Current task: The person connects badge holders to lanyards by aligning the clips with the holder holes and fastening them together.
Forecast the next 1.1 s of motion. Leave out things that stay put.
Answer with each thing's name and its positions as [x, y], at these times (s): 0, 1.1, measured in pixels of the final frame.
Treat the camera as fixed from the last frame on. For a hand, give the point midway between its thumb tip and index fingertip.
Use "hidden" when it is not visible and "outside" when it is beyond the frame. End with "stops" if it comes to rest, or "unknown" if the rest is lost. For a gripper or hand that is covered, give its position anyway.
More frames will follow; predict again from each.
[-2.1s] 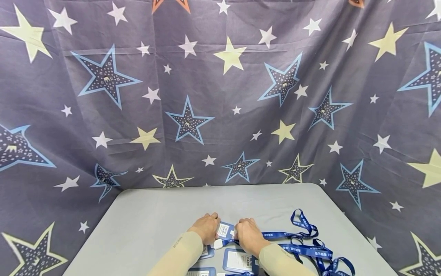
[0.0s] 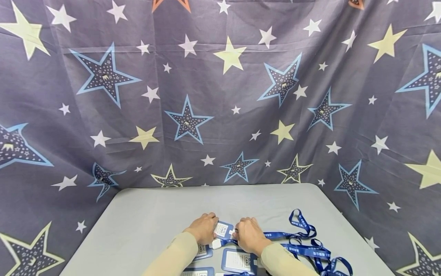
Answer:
left hand: [211, 225] [201, 220]
right hand: [230, 232] [237, 220]

